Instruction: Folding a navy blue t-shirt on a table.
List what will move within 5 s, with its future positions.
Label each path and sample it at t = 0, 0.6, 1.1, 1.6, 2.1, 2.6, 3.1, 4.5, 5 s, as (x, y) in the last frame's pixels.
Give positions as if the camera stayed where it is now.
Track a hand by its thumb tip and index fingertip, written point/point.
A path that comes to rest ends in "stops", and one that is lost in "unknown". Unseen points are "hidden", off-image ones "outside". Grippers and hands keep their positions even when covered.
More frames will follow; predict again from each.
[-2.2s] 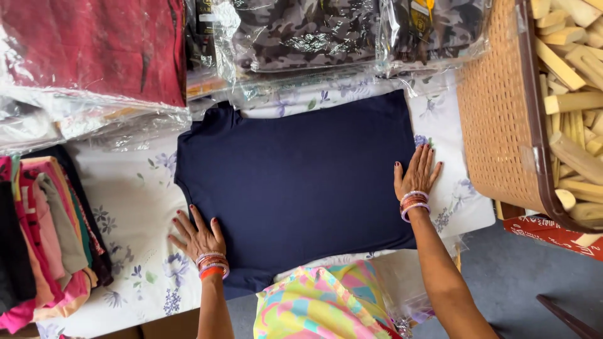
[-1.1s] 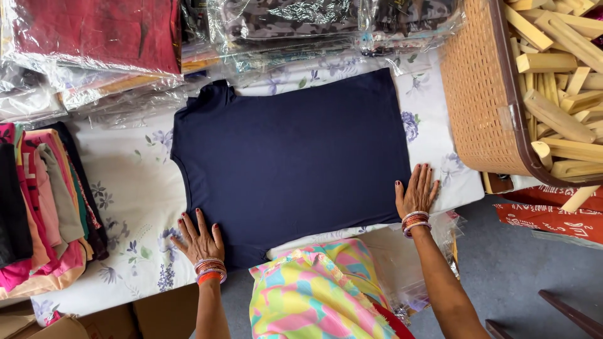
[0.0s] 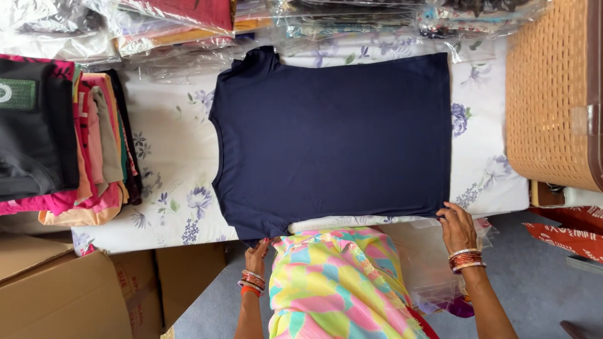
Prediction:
navy blue t-shirt: (332, 141) (335, 141) (329, 133) (337, 132) (330, 128) (329, 126) (334, 126) (333, 131) (333, 131)
left hand: (267, 240)/(268, 242) (256, 249)/(259, 246) (217, 160)/(220, 161) (212, 171)/(211, 170) (225, 177)/(219, 177) (223, 180)/(218, 183) (226, 182)/(212, 174) (255, 172)/(238, 156) (286, 175)/(262, 159)
right hand: (441, 219)/(439, 212) (445, 210)/(446, 203) (431, 153)/(432, 149) (429, 154)/(439, 135) (427, 157)/(443, 148) (436, 147)/(447, 145) (437, 166)/(455, 153) (418, 161)/(440, 142) (360, 172)/(378, 149)

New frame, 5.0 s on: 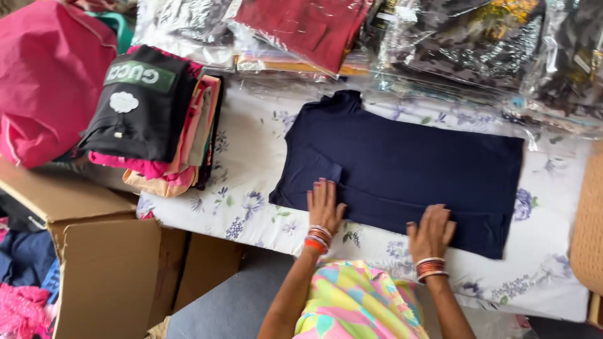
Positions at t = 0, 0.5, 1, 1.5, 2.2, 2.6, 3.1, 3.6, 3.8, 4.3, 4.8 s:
navy blue t-shirt: (400, 176) (400, 176) (399, 180) (396, 182) (398, 177) (398, 177) (398, 177) (398, 177) (399, 174) (395, 188) (401, 197)
left hand: (340, 201)/(323, 180) (287, 195)/(268, 181) (288, 178)/(312, 189) (276, 175)/(282, 183) (335, 196)/(332, 175) (334, 195)/(331, 175) (332, 140)/(328, 122) (341, 112)/(331, 101) (338, 104)/(335, 104) (310, 158)/(311, 152) (309, 183)/(308, 177)
right hand: (412, 221)/(437, 205) (453, 227)/(482, 216) (335, 175)/(345, 164) (331, 202)/(325, 204) (368, 228)/(374, 200) (483, 218)/(505, 202) (493, 167)/(494, 143) (498, 159)/(490, 132) (498, 159)/(499, 141) (492, 200)/(501, 195) (498, 211)/(506, 206)

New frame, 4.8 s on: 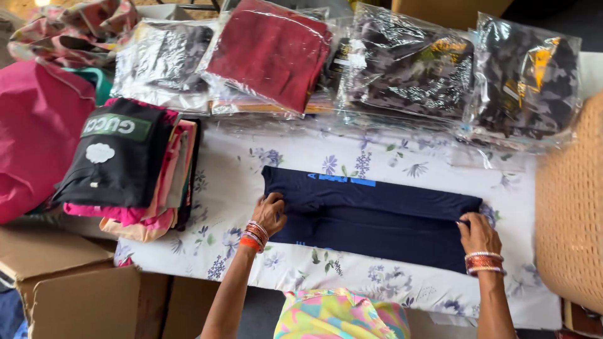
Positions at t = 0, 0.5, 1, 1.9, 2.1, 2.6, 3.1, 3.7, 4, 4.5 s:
left hand: (284, 215)/(282, 209) (271, 172)/(262, 164) (279, 170)/(280, 161) (293, 213)/(296, 190) (312, 230)/(306, 203) (263, 230)/(281, 207) (270, 191)/(266, 193) (302, 199)/(298, 179) (304, 199)/(302, 179) (336, 202)/(336, 184)
right hand: (459, 223)/(465, 218) (454, 227)/(457, 221) (453, 219)/(453, 206) (447, 200)/(467, 184) (378, 215)/(377, 197) (316, 217)/(308, 214) (314, 192)/(320, 185) (312, 201)/(315, 179) (344, 208)/(343, 187) (357, 203)/(363, 182)

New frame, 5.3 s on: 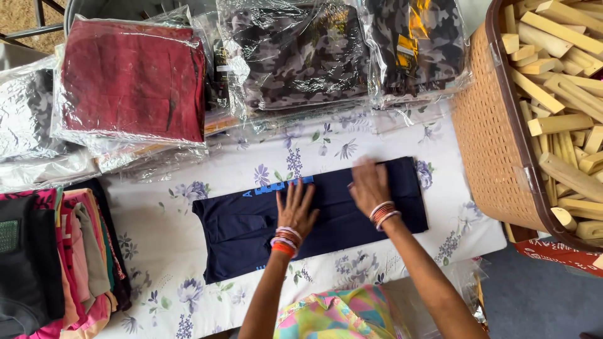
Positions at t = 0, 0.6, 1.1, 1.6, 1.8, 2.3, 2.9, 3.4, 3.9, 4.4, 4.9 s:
navy blue t-shirt: (313, 217) (313, 217) (313, 217) (316, 217) (313, 217) (314, 215) (259, 235) (244, 237) (234, 239) (245, 230) (280, 239)
left hand: (314, 209)/(306, 183) (323, 219)/(321, 197) (316, 229)/(308, 210) (301, 256)/(295, 240) (299, 247)/(292, 232) (282, 249)/(286, 234) (194, 301)/(207, 282) (151, 313)/(169, 293) (168, 294)/(178, 281) (217, 266)/(194, 254) (254, 281)/(237, 263)
right hand: (355, 181)/(363, 158) (400, 160)/(409, 139) (418, 186)/(430, 180) (408, 186)/(428, 191) (403, 186)/(423, 188) (398, 181)/(405, 181) (269, 210)/(273, 196) (219, 233)/(223, 215) (228, 246)/(225, 234) (301, 236)/(316, 226) (335, 243)/(344, 224)

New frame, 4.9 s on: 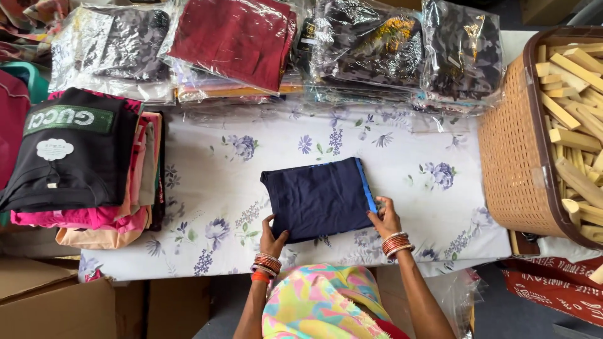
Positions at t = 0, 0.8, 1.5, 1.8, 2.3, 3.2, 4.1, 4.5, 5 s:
navy blue t-shirt: (320, 200) (321, 203) (320, 200) (320, 200) (320, 200) (320, 200) (315, 202) (283, 227) (306, 214)
left hand: (288, 233)/(275, 215) (284, 233)/(286, 220) (277, 179)/(272, 177) (272, 177)/(270, 171) (296, 184)/(286, 167) (292, 215)/(284, 196) (293, 220)/(308, 229) (287, 212)/(303, 217) (269, 197)/(286, 197)
right hand: (368, 213)/(378, 199) (339, 221)/(340, 198) (340, 183)/(347, 162) (341, 180)/(347, 160) (346, 173)/(349, 152) (356, 212)/(366, 189) (351, 184)/(355, 187) (297, 248)/(279, 242) (352, 224)/(338, 222)

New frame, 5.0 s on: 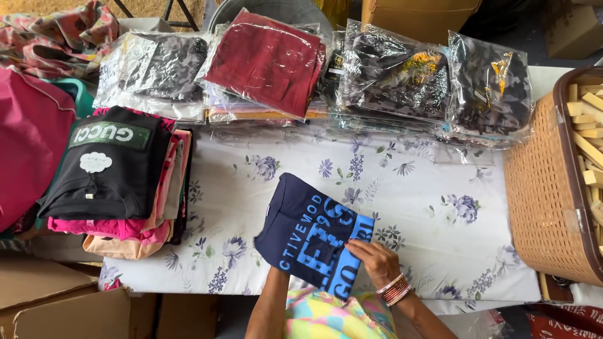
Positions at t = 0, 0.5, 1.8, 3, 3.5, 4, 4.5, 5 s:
navy blue t-shirt: (316, 235) (329, 216) (343, 220) (343, 220) (343, 220) (343, 220) (342, 222) (336, 223)
left hand: (280, 216)/(297, 217) (277, 206)/(294, 203) (316, 240)/(301, 220) (331, 209)/(318, 186) (332, 205)/(318, 182) (336, 255)/(340, 232) (350, 261)/(349, 254) (369, 285)/(378, 284)
right hand: (362, 250)/(348, 246) (385, 222)/(373, 217) (360, 238)/(370, 218) (361, 202)/(369, 182) (367, 193)/(379, 174) (373, 241)/(384, 219) (381, 222)/(397, 212) (374, 214)/(375, 213)

